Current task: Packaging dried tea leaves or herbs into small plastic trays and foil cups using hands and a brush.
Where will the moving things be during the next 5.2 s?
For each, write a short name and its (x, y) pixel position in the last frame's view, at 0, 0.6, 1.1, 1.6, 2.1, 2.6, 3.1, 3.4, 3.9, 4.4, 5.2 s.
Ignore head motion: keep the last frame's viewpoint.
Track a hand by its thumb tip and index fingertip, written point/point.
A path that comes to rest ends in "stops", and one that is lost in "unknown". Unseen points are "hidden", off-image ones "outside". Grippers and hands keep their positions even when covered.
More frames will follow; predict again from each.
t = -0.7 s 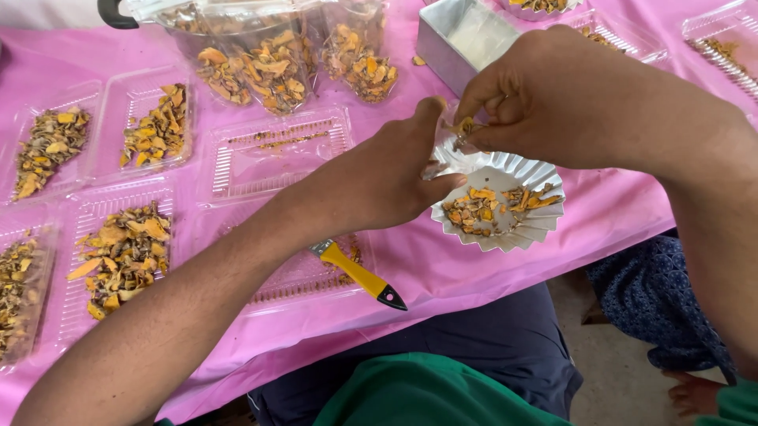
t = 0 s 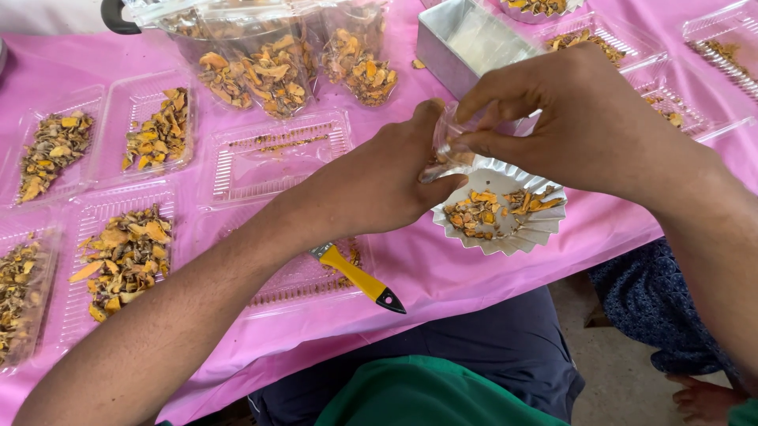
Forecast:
pinch of dried orange herb pieces: hidden hidden hidden hidden (467, 220) (470, 219) (497, 122) (466, 125) (467, 132) (461, 153) hidden
left hand: (461, 184)/(448, 145) (463, 180)/(447, 138) (463, 181)/(445, 119) (461, 180)/(444, 135) (458, 180)/(442, 129) (454, 168)/(440, 115) (459, 180)/(442, 140) (463, 183)/(441, 152) (463, 184)/(443, 148) (462, 189)/(446, 146) (458, 184)/(444, 145)
right hand: (461, 146)/(461, 127) (533, 177)/(517, 156) (491, 215)/(476, 206) (458, 230)/(453, 215) (457, 241)/(429, 217) (458, 236)/(443, 221) (494, 135)/(488, 113) (473, 136)/(452, 118) (473, 138)/(453, 122) (480, 141)/(455, 134) (480, 219)/(480, 216)

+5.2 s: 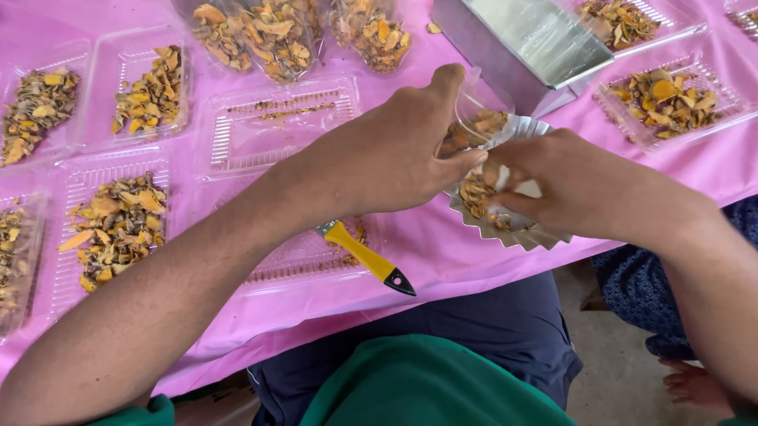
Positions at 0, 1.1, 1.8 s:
pinch of dried orange herb pieces: (480, 195) (467, 196) (501, 169)
right hand: (498, 198)/(497, 195) (460, 203)/(460, 215) (488, 184)/(468, 176)

